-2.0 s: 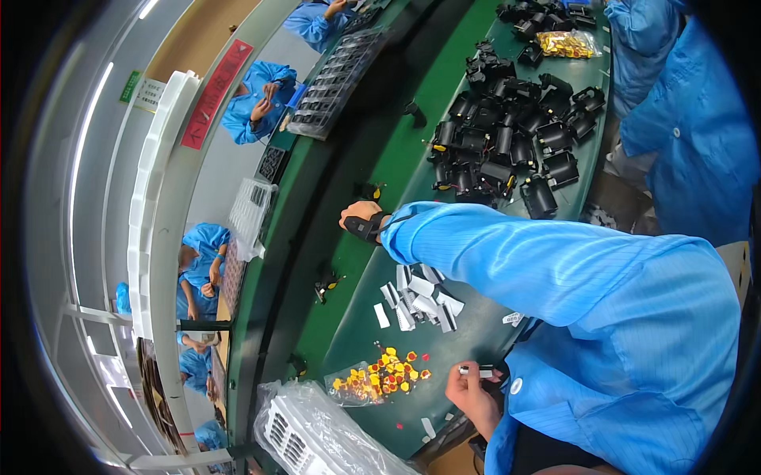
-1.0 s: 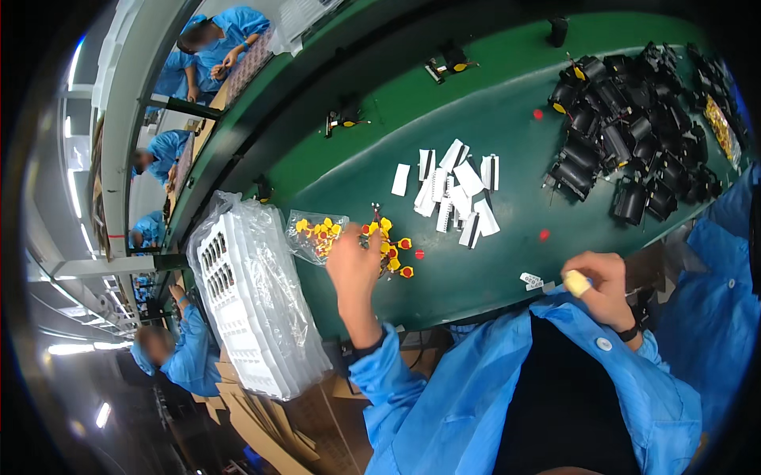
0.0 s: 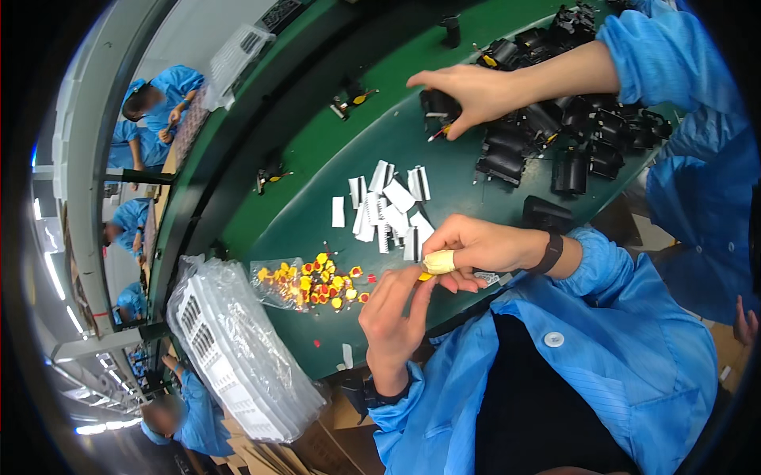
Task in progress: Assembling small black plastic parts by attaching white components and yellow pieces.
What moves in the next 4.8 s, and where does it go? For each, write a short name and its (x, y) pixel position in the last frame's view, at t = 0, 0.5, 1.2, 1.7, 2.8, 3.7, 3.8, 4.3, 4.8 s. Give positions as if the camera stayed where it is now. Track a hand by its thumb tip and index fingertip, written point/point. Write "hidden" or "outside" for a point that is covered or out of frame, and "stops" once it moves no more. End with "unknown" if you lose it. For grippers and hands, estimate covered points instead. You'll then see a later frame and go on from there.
black plastic housing: (449, 31) (449, 31) (449, 31) (424, 52) (441, 216) (437, 205) (425, 181) (416, 47) (345, 86)
yellow disc with wire: (426, 275) (460, 254) (542, 218) (524, 221) (460, 246) (434, 99) (432, 90) (424, 57) (349, 97)
left hand: (427, 280)/(417, 265) (456, 262)/(462, 261) (449, 226)/(431, 226) (429, 41)/(414, 45) (469, 257)/(459, 239) (453, 250)/(455, 237) (455, 224)/(455, 208) (227, 323)/(224, 322) (217, 328)/(213, 336)
right hand: (431, 265)/(436, 283) (471, 245)/(470, 263) (564, 207)/(547, 225) (547, 222)/(535, 226) (483, 249)/(496, 238) (481, 215)/(454, 152) (443, 189)/(425, 165) (408, 39)/(410, 28) (409, 54)/(398, 44)

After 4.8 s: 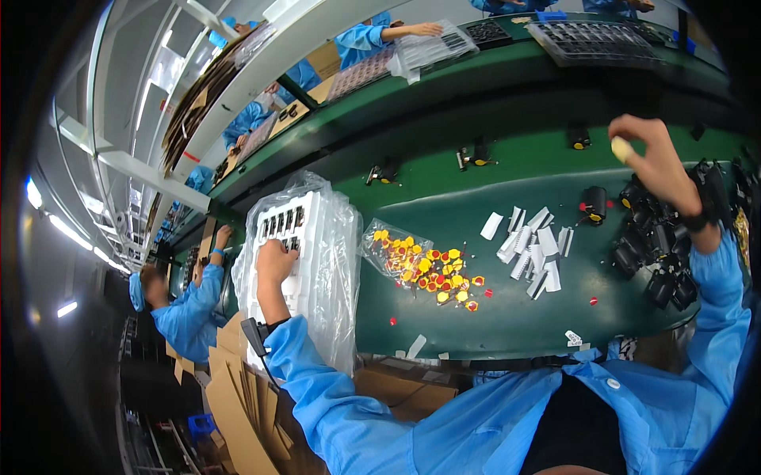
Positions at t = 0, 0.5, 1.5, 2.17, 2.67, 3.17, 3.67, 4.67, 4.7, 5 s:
black plastic housing: (624, 260) (624, 260) (624, 260) (624, 260) (624, 260) (624, 260) (624, 260) (602, 289) (601, 288) (607, 270)
small circuit board with ribbon: hidden hidden (564, 304) (559, 315) (508, 142) (468, 152) stops
white backing strip: hidden hidden hidden hidden (533, 311) (534, 274) (532, 236) hidden hidden hidden
left hand: (294, 251)/(283, 255) (284, 242)/(271, 237) (569, 315)/(574, 301) (563, 318)/(569, 304) (543, 313)/(542, 302) (534, 276)/(522, 277) (549, 242)/(537, 231) (566, 301)/(580, 299) (568, 299)/(581, 296) (566, 288)/(570, 278)
right hand: (621, 148)/(617, 136) (638, 314)/(637, 297) (579, 338)/(564, 306) (573, 327)/(560, 307) (512, 163)/(504, 132) (562, 166)/(545, 125) (683, 301)/(686, 292) (601, 301)/(609, 271) (600, 299)/(609, 271) (599, 280)/(616, 267)

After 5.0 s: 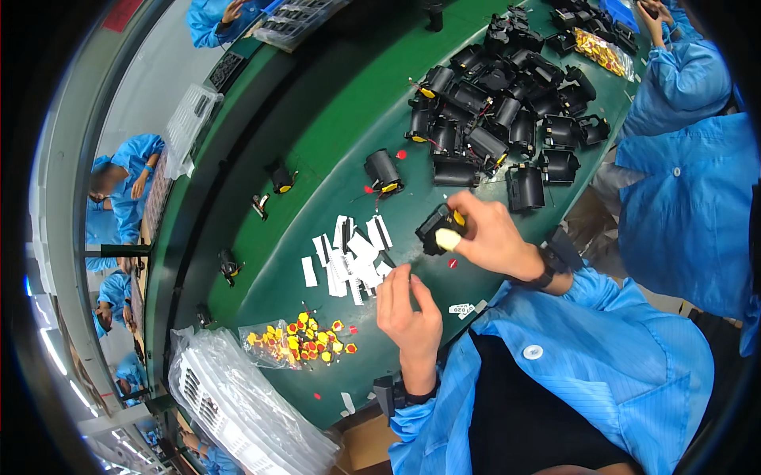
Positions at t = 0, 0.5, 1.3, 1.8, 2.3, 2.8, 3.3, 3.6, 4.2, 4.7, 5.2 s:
black plastic housing: (439, 229) (428, 262) (315, 124) stops
black plastic housing: (434, 17) (434, 17) (434, 17) (434, 17) (434, 17) (434, 17) (434, 17) (434, 17) (434, 17) (434, 17) (376, 59)
small circuit board with ribbon: hidden hidden (215, 399) (320, 341) (417, 297) (434, 265) (450, 232) (439, 238) hidden hidden (279, 176)
white backing strip: hidden hidden hidden hidden hidden (401, 298) (375, 287) (373, 268) hidden hidden hidden
left hand: (410, 278)/(406, 268) (357, 367)/(356, 360) (216, 397)/(212, 404) (320, 343)/(314, 351) (428, 297)/(428, 302) (401, 294)/(399, 318) (389, 294)/(388, 302) (384, 277)/(378, 275) (379, 311)/(377, 310) (393, 359)/(387, 359) (428, 408)/(435, 400)
right hand: (443, 238)/(453, 209) (448, 240)/(443, 235) (368, 62)/(358, 58) (429, 342)/(372, 332) (447, 315)/(413, 302) (445, 282)/(422, 272) (470, 236)/(449, 210) (456, 251)/(435, 218) (284, 156)/(297, 144) (295, 158)/(296, 154) (365, 58)/(364, 46)

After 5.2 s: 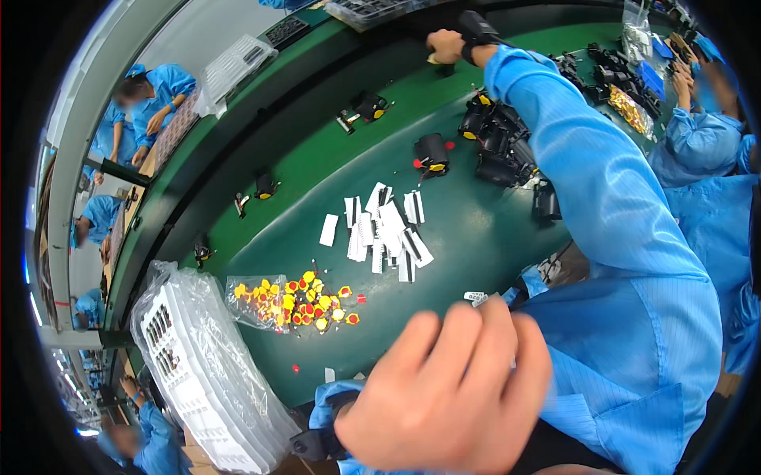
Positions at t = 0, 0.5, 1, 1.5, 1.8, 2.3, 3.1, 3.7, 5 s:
black plastic housing: (445, 64) (468, 195) (459, 281) (394, 327) (379, 333) (382, 348) (374, 334) (374, 334) (444, 284)
yellow disc with wire: hidden hidden hidden hidden hidden (375, 291) (484, 266) (531, 209) (461, 300)
left hand: (484, 350)/(511, 323) (439, 270)/(438, 263) (430, 282)/(434, 275) (401, 338)/(392, 331) (379, 340)/(370, 329) (389, 320)/(377, 317) (479, 284)/(483, 286) (461, 243)/(449, 250) (463, 311)/(452, 295)
right hand: (430, 61)/(432, 52) (472, 193)/(466, 174) (472, 282)/(465, 266) (386, 298)/(380, 288) (349, 301)/(342, 295) (384, 275)/(387, 277) (489, 262)/(484, 275) (545, 207)/(533, 212) (478, 297)/(482, 292)

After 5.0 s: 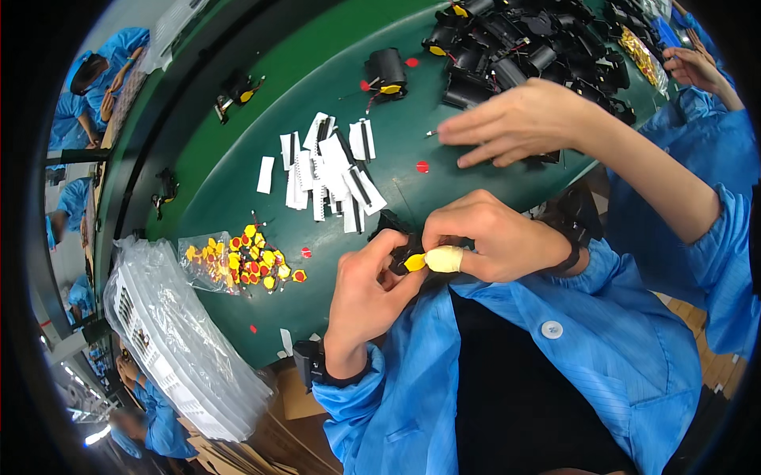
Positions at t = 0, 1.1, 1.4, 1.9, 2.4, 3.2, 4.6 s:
black plastic housing: (396, 237) (409, 150) outside (270, 27) stops
yellow disc with wire: (415, 262) (440, 197) outside (274, 37) stops
small circuit board with ribbon: hidden hidden hidden hidden (145, 332) (323, 194) hidden
left hand: (423, 270)/(407, 250) (415, 214)/(404, 193) (370, 5)/outside (109, 210)/(107, 217) (149, 331)/(144, 334) (348, 211)/(338, 216) (347, 214)/(340, 213)
right hand: (437, 259)/(443, 252) (472, 216)/(468, 120) (443, 245)/(436, 226) (471, 213)/(465, 209) (464, 217)/(456, 209) (385, 246)/(332, 201) (270, 80)/(238, 57)

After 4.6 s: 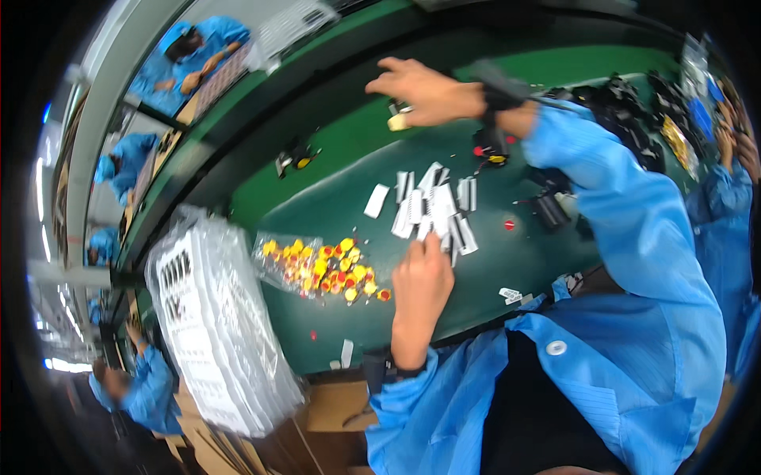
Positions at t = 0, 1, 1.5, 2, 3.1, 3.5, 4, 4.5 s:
black plastic housing: (491, 145) (491, 145) (491, 145) (491, 145) (491, 145) (488, 151) (541, 47) (530, 61)
small circuit board with ribbon: hidden hidden (305, 266) (516, 239) (515, 47) (532, 56) stops
white backing strip: hidden hidden hidden hidden (423, 315) (438, 303) stops
left hand: (441, 252)/(437, 250) (176, 321)/(171, 324) (289, 267)/(290, 280) (495, 266)/(492, 268) (428, 315)/(425, 327) (440, 305)/(437, 316) stops
right hand: (398, 122)/(373, 91) (521, 289)/(515, 281) (500, 304)/(493, 281) (512, 278)/(489, 252) (511, 76)/(496, 49) (503, 159)/(478, 148) (542, 48)/(540, 55) (540, 59)/(540, 60)

